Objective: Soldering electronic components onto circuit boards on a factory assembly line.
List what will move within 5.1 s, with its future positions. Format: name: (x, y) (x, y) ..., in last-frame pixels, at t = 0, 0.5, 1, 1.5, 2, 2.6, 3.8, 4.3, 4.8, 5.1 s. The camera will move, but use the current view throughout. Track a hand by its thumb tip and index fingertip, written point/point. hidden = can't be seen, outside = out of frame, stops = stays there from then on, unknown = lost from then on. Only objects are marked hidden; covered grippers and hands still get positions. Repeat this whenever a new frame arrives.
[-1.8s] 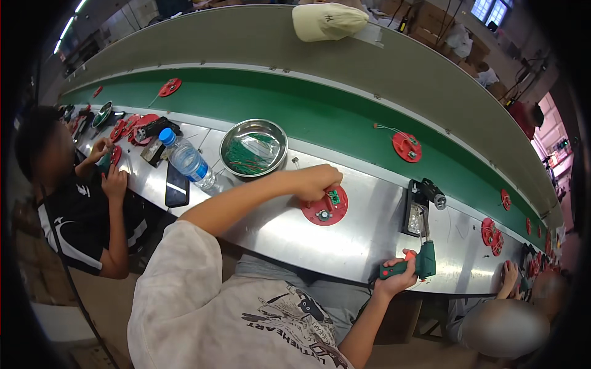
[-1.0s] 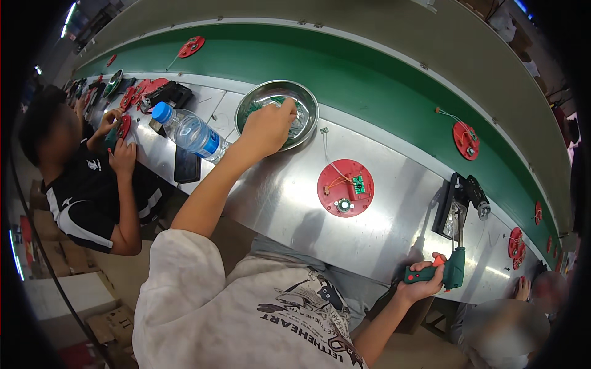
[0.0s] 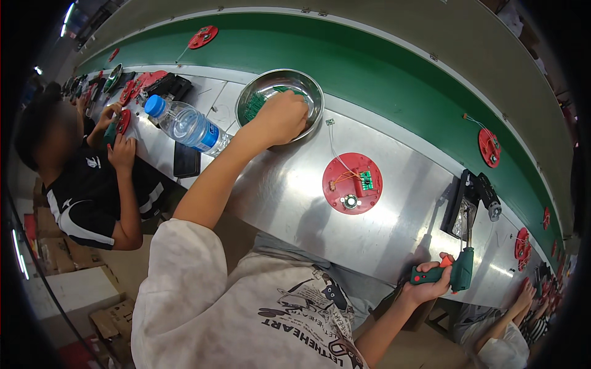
green soldering gun: (461, 269) (448, 265) (411, 254) (414, 249) (422, 251) (415, 253) (440, 259) (452, 268) (455, 263) (454, 264)
red disc with circuit board: (352, 184) (352, 184) (352, 184) (352, 184) (352, 184) (352, 184) (352, 184) (365, 221) (394, 79) (394, 79)
thin green wire: hidden (346, 165) (358, 181) (359, 181) (359, 179) (360, 179) (359, 181) hidden hidden hidden
left hand: (303, 119)/(300, 119) (337, 164)/(339, 156) (353, 186)/(353, 181) (354, 184)/(353, 181) (354, 184)/(353, 180) (353, 186)/(356, 182) (352, 187)/(355, 184) (363, 223)/(376, 203) (351, 138)/(351, 98) (299, 38)/(281, 35)
right hand: (452, 268)/(447, 254) (433, 266)/(435, 250) (392, 261)/(396, 245) (393, 257)/(398, 238) (400, 258)/(406, 240) (392, 259)/(401, 240) (426, 263)/(421, 248) (446, 267)/(435, 253) (451, 262)/(440, 250) (449, 262)/(439, 251)

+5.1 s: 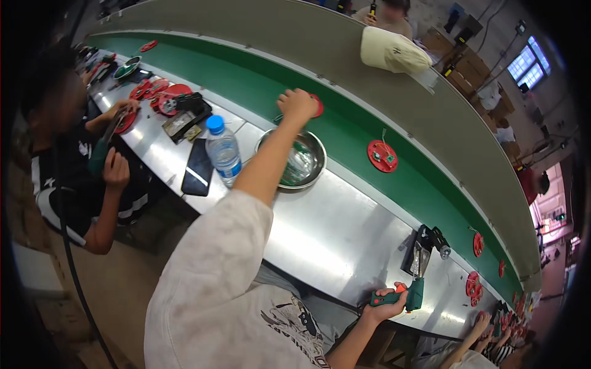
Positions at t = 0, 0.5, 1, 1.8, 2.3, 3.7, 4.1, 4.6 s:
green soldering gun: (414, 293) (414, 292) (412, 298) (410, 315) (418, 324) (401, 303) (402, 300) (397, 300)
red disc with circuit board: (314, 106) (317, 109) (354, 184) (351, 237) (344, 237) stops
left hand: (311, 102)/(296, 94) (315, 110)/(304, 102) (349, 172)/(358, 157) (343, 245)/(345, 241) (405, 231)/(405, 229) (322, 181)/(322, 177) (296, 167)/(295, 165) (331, 199)/(332, 196)
right hand: (409, 292)/(400, 284) (409, 292)/(399, 284) (407, 295)/(397, 286) (408, 310)/(405, 300) (414, 318)/(414, 311) (391, 301)/(390, 292) (394, 298)/(389, 291) (384, 300)/(390, 287)

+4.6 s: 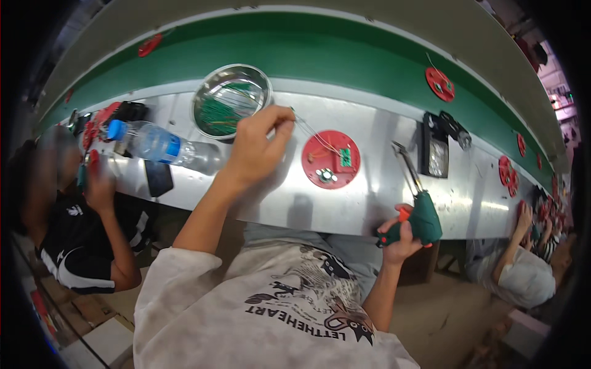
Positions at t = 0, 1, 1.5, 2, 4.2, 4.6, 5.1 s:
green soldering gun: (424, 218) (406, 215) (406, 214) (415, 216) (429, 208) (435, 210) (441, 216)
red disc with circuit board: (331, 160) (331, 160) (331, 160) (331, 160) (331, 160) (331, 160) (344, 137)
thin green wire: (295, 115) (338, 156) (337, 156) (338, 156) (332, 155) hidden hidden
left hand: (289, 124)/(290, 120) (332, 163)/(330, 162) (331, 164)/(329, 162) (332, 163)/(330, 161) (327, 160)/(327, 158) (307, 135)/(308, 132) (356, 138)/(359, 120)
right hand: (407, 222)/(411, 202) (387, 227)/(387, 208) (386, 226)/(389, 206) (397, 225)/(401, 202) (417, 213)/(413, 200) (423, 209)/(417, 200) (433, 213)/(425, 203)

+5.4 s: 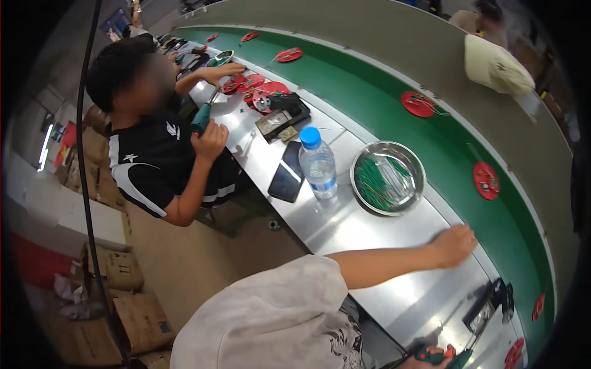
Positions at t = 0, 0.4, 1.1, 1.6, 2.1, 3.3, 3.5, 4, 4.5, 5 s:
red disc with circuit board: (418, 103) (418, 103) (418, 103) (418, 103) (418, 103) (418, 103) (418, 103) (418, 103) (488, 171) (489, 209)
left hand: (461, 248)/(466, 242) (475, 247)/(467, 251) (470, 245)/(461, 251) (474, 224)/(476, 222) (474, 224)/(474, 225) (470, 246)/(461, 252) (468, 248)/(460, 253) (468, 238)/(455, 243) (476, 172)/(478, 162) (478, 208)/(480, 206)
right hand: (451, 356)/(451, 344) (454, 367)/(454, 358) (465, 320)/(465, 311) (481, 313)/(480, 305) (481, 309)/(480, 301) (450, 299)/(447, 293) (451, 305)/(449, 299) (449, 366)/(447, 355) (455, 329)/(448, 326) (461, 335)/(453, 330)

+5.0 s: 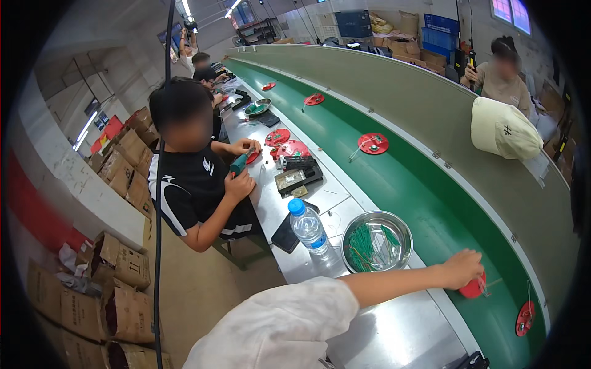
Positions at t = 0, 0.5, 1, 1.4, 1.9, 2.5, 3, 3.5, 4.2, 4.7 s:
red disc with circuit board: (472, 282) (375, 331) (371, 326) (368, 347) (375, 344) (386, 332) (386, 336) (390, 331) stops
left hand: (472, 278)/(474, 277) (377, 331)/(384, 327) (374, 326)/(380, 295) (378, 334)/(395, 322) (384, 334)/(397, 330) (385, 323)/(405, 310) (387, 323)/(402, 317) (380, 265)/(385, 257) (390, 250)/(388, 248) (383, 333)/(388, 330)

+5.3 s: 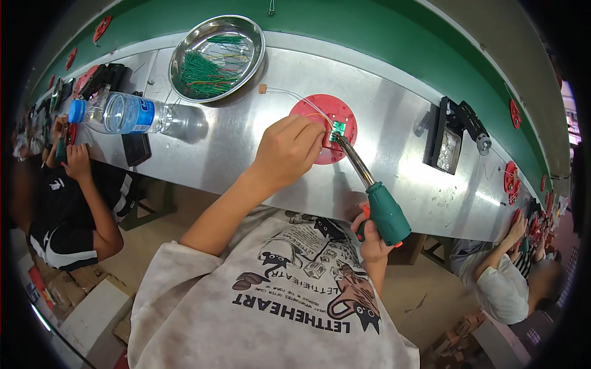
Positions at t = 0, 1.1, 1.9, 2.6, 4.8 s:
green soldering gun: (387, 213) (395, 217) (392, 210) (413, 216) (447, 191)
left hand: (319, 136)/(320, 132) (316, 137)/(324, 127) (314, 140)/(320, 135) (316, 138)/(321, 135) (351, 100)/(343, 96)
right hand: (367, 222)/(368, 200) (376, 222)/(380, 197) (372, 217)/(374, 196) (395, 220)/(395, 198) (429, 204)/(420, 199)

